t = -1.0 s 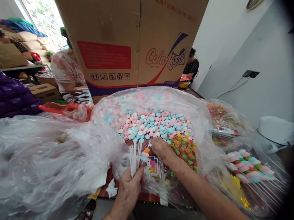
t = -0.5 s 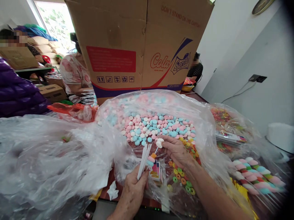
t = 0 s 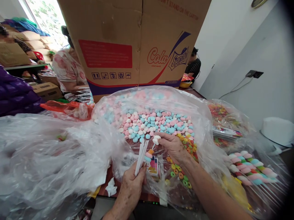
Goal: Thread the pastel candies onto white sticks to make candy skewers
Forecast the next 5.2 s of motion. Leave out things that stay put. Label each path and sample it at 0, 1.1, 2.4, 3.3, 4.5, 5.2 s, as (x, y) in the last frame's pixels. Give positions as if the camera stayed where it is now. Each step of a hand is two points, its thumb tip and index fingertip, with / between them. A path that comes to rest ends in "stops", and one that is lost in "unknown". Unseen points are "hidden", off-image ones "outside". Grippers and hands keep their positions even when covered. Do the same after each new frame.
bundle of white sticks: (141, 158) (140, 158) (141, 160) (136, 159) (135, 162) (136, 157)
white marshmallow candy: (157, 140) (155, 142) (151, 151) (149, 150) hidden (148, 149)
orange gummy ring: hidden hidden hidden hidden (86, 131) (75, 149)
left hand: (144, 167)/(144, 181) (144, 168)/(142, 182) (145, 169)/(142, 184) (145, 167)/(142, 182) (140, 169)/(140, 175) (143, 166)/(142, 179)
right hand: (157, 140)/(155, 134) (157, 141)/(154, 136) (155, 151)/(146, 144) (173, 150)/(174, 153) (77, 132)/(69, 139) (173, 152)/(173, 157)

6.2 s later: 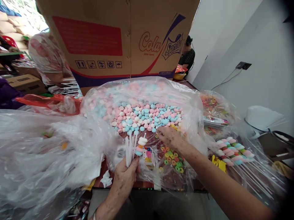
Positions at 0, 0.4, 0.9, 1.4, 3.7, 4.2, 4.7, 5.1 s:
bundle of white sticks: (130, 151) (131, 151) (134, 150) (138, 149) (127, 151) (134, 149) stops
white marshmallow candy: (142, 141) (143, 141) (146, 143) (148, 144) (138, 141) (144, 142) stops
yellow gummy ring: hidden hidden (156, 134) (152, 134) (140, 136) (146, 137) stops
blue and white marshmallow candy: hidden hidden hidden hidden (142, 125) (148, 131) (146, 132) (145, 134)
right hand: (160, 135)/(159, 138) (159, 136)/(158, 138) (155, 134)/(153, 132) (152, 135)/(150, 132) (144, 129)/(141, 127) (149, 130)/(150, 128) (147, 131)/(146, 130) (147, 134)/(143, 133)

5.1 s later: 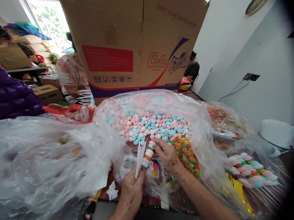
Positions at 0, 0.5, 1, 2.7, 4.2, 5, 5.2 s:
bundle of white sticks: (140, 159) (141, 159) (140, 160) (133, 161) (122, 164) (129, 161) (132, 162)
single white skewer stick: hidden hidden hidden hidden (135, 154) (142, 154) (144, 161)
left hand: (145, 168)/(143, 183) (145, 168)/(144, 183) (145, 167)/(145, 180) (147, 167)/(145, 166) (136, 164)/(139, 178) (141, 165)/(142, 180) (145, 167)/(144, 180)

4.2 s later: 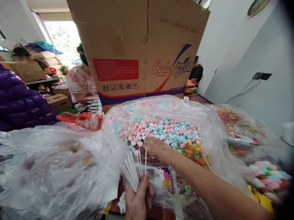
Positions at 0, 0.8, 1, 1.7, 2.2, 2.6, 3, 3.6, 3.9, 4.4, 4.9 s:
bundle of white sticks: (132, 173) (139, 171) (143, 171) (145, 173) (145, 172) (147, 172) (147, 172) (147, 172) (147, 173) (148, 174) (155, 173)
single white skewer stick: (146, 163) (153, 162) (155, 171) (153, 166) (154, 166) (154, 167) (154, 168) (160, 168) (161, 166) (162, 167) (166, 166)
blue marshmallow candy: hidden hidden hidden hidden hidden hidden hidden hidden hidden (169, 159) (174, 153)
left hand: (148, 174)/(151, 189) (153, 175)/(154, 192) (157, 178)/(156, 192) (157, 178)/(156, 187) (160, 179)/(157, 188) (160, 179)/(157, 192) (159, 179)/(157, 194) (160, 179)/(158, 190) (161, 179)/(157, 193) (158, 180)/(157, 195) (159, 182)/(160, 193)
right hand: (147, 149)/(146, 150) (149, 150)/(148, 150) (163, 142)/(160, 145) (175, 154)/(172, 155) (172, 158)/(169, 155) (176, 153)/(172, 153) (178, 155)/(173, 154) (173, 157)/(170, 157) (171, 160)/(168, 160) (173, 161)/(167, 161) (175, 152)/(171, 147)

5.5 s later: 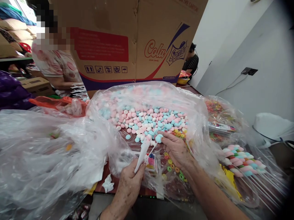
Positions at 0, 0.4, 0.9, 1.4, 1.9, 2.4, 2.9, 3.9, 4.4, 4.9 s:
single white skewer stick: (151, 152) (149, 152) (144, 158) (147, 154) (148, 155) (148, 154) (148, 155) (149, 158) (148, 157) (146, 155)
blue marshmallow candy: (159, 139) (155, 141) (143, 157) (146, 155) (147, 156) (147, 156) (147, 156) (149, 160) (147, 158) (145, 156)
left hand: (144, 163)/(142, 177) (143, 163)/(145, 169) (141, 164)/(144, 164) (143, 164)/(144, 170) (143, 164)/(144, 171) (143, 164)/(145, 168) (143, 165)/(145, 170) (145, 165)/(148, 166) unknown
right hand: (160, 138)/(158, 133) (157, 143)/(153, 137) (147, 157)/(138, 150) (170, 142)/(168, 144) (165, 143)/(162, 144) (166, 143)/(166, 144) (158, 147)/(155, 148) (153, 155)/(151, 153) (155, 143)/(152, 143) (151, 144)/(149, 145)

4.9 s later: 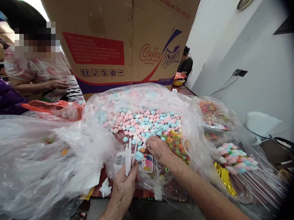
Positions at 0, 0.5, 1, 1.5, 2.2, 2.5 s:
white marshmallow candy: hidden (156, 148) (154, 148) (158, 140) (156, 141) (153, 143)
right hand: (149, 146)/(147, 147) (159, 146)/(154, 143) (157, 149)/(151, 150) (159, 141)/(156, 137) (156, 142)/(152, 137) (154, 143)/(149, 139)

